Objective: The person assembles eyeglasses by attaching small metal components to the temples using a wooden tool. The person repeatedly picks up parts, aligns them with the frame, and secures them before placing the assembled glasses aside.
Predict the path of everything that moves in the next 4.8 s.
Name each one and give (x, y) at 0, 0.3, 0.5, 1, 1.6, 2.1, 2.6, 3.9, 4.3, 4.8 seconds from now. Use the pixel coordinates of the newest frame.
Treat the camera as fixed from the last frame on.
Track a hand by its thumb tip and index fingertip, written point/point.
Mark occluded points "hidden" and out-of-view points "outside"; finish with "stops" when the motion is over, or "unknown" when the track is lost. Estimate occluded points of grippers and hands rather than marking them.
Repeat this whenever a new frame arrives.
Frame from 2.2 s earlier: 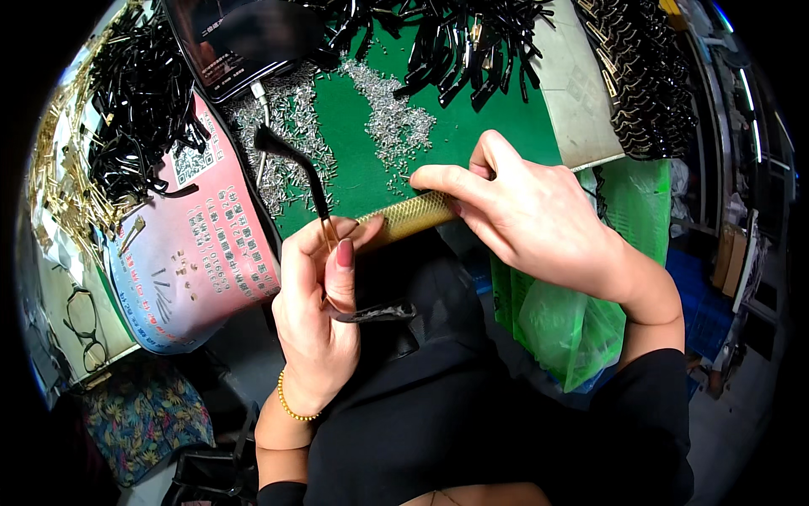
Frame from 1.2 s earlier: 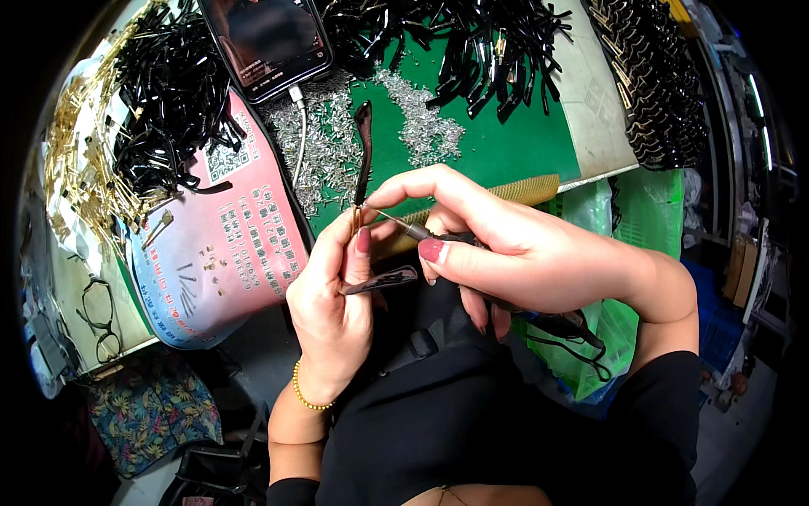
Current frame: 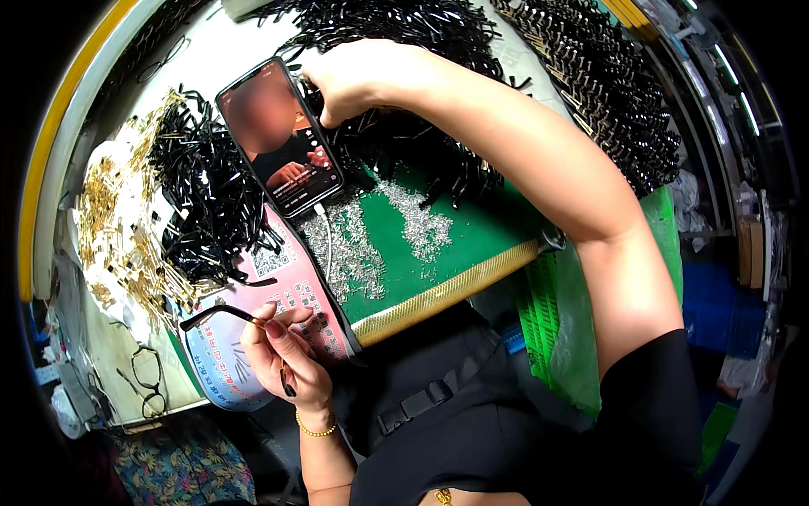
black electric screwdriver: hidden hidden (464, 88) (431, 64) (460, 65) (410, 382) (477, 297) (449, 310) (437, 306) (427, 304)
black and gold temple arm: (230, 310) (237, 302) (240, 303) (235, 299) (235, 300) (243, 306) (337, 296) (257, 286) (264, 294) (271, 271)
black and gold temple arm: (286, 378) (286, 370) (288, 370) (286, 369) (283, 366) (297, 374) (265, 289) (289, 279) (301, 291) (307, 283)
black eyeglass frame: hidden hidden hidden hidden hidden (321, 385) (335, 351) (340, 377) (338, 384) (344, 385)
left hand: (269, 325)/(268, 302) (273, 320)/(270, 296) (275, 321)/(271, 299) (275, 320)/(274, 300) (271, 322)/(269, 296) (263, 336)/(266, 318) (308, 314)/(310, 301) (300, 312)/(305, 303) (305, 316)/(308, 305) (311, 314)/(306, 306)
right hand: (335, 123)/(332, 88) (374, 88)/(369, 55) (429, 102)/(421, 64) (384, 69)/(392, 52) (375, 14)/(397, 34) (323, 384)/(332, 381) (452, 301)/(405, 283) (418, 328)/(356, 316) (410, 323)/(351, 317) (403, 320)/(343, 313)

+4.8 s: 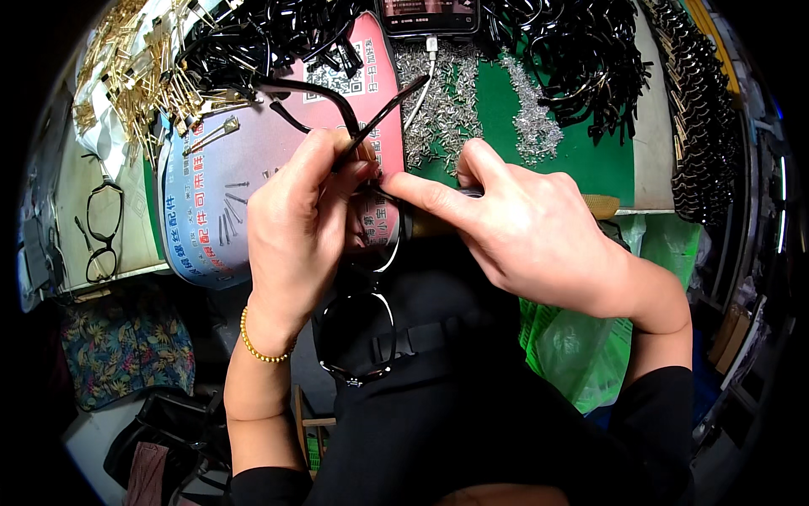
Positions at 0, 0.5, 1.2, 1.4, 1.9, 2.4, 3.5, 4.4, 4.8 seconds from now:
black electric screwdriver: (518, 209) (513, 214) (521, 198) (537, 194) hidden hidden (527, 222) (538, 197) (505, 219)
black and gold temple arm: (329, 94) (329, 95) (338, 87) (240, 80) (242, 6) (242, 6) (224, 2) (212, 16) (128, 122)
black and gold temple arm: (369, 128) (369, 130) (370, 125) (314, 127) (149, 160) (221, 207) (304, 325) (309, 339) hidden
black eyeglass frame: (367, 281) (369, 280) (371, 283) (339, 239) (342, 141) (342, 141) (349, 129) (348, 129) (207, 335)
left hand: (355, 172)/(356, 157) (362, 169)/(362, 156) (359, 169)/(363, 155) (298, 116)/(303, 110) (177, 133)/(199, 90) (276, 209)/(272, 200) (364, 244)/(353, 235) (358, 243)/(352, 238) (244, 301)/(202, 273)
right hand: (472, 219)/(406, 181) (473, 218)/(399, 185) (443, 202)/(410, 160) (495, 188)/(474, 153) (515, 203)/(468, 155) (515, 203)/(455, 147) (460, 239)/(393, 217) (435, 227)/(410, 207) (470, 232)/(452, 202)

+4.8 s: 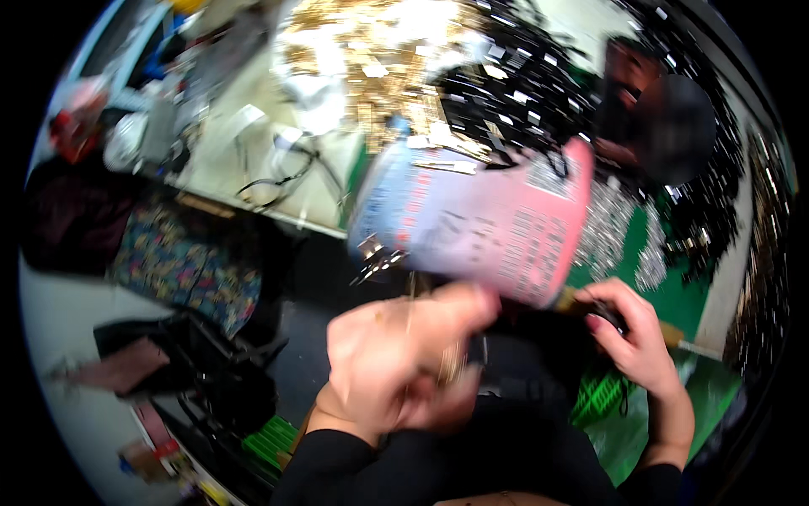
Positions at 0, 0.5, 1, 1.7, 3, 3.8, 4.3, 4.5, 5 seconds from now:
black electric screwdriver: (614, 319) (619, 314) (564, 363) (564, 348) (578, 363) hidden hidden hidden (562, 366)
black and gold temple arm: (377, 101) (272, 152) stops
black eyeglass frame: (423, 310) (276, 171) stops
pink and blue printed mat: (470, 221) (470, 221) (492, 210) (487, 235) (482, 221) (477, 215) (483, 211) (478, 215) (488, 218)
left hand: (467, 300)/(456, 267) (396, 126)/(386, 101) (564, 143)/(567, 132) (559, 112)/(566, 102) (393, 108)/(388, 96) (405, 98)/(397, 94) (407, 74)/(401, 69) (407, 93)/(404, 86) (367, 187)/(332, 187)
right hand: (590, 320)/(587, 295) (585, 311)/(583, 305) (524, 359)/(511, 323) (535, 339)/(523, 319) (553, 351)/(548, 317) (537, 126)/(545, 107) (543, 111)/(546, 101) (553, 211)/(552, 184) (536, 365)/(529, 327)

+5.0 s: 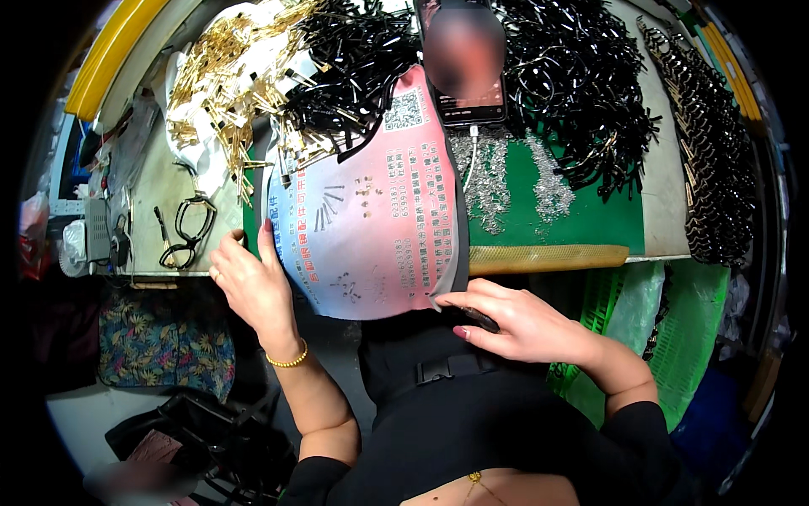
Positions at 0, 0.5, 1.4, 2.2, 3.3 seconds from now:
black electric screwdriver: (493, 326) (503, 326) (669, 225) (569, 267) (602, 273)
gold metal temple piece: hidden hidden (334, 172) (499, 268) (467, 255)
black plastic temple tip: hidden hidden hidden (575, 249) (491, 215)
left hand: (263, 226)/(238, 236) (262, 208)/(243, 207) (328, 175)/(331, 163) (481, 284)/(476, 280) (467, 265)/(473, 253)
right hand: (463, 334)/(444, 301) (472, 329)/(467, 313) (634, 207)/(633, 205) (524, 255)/(525, 254) (577, 264)/(574, 239)

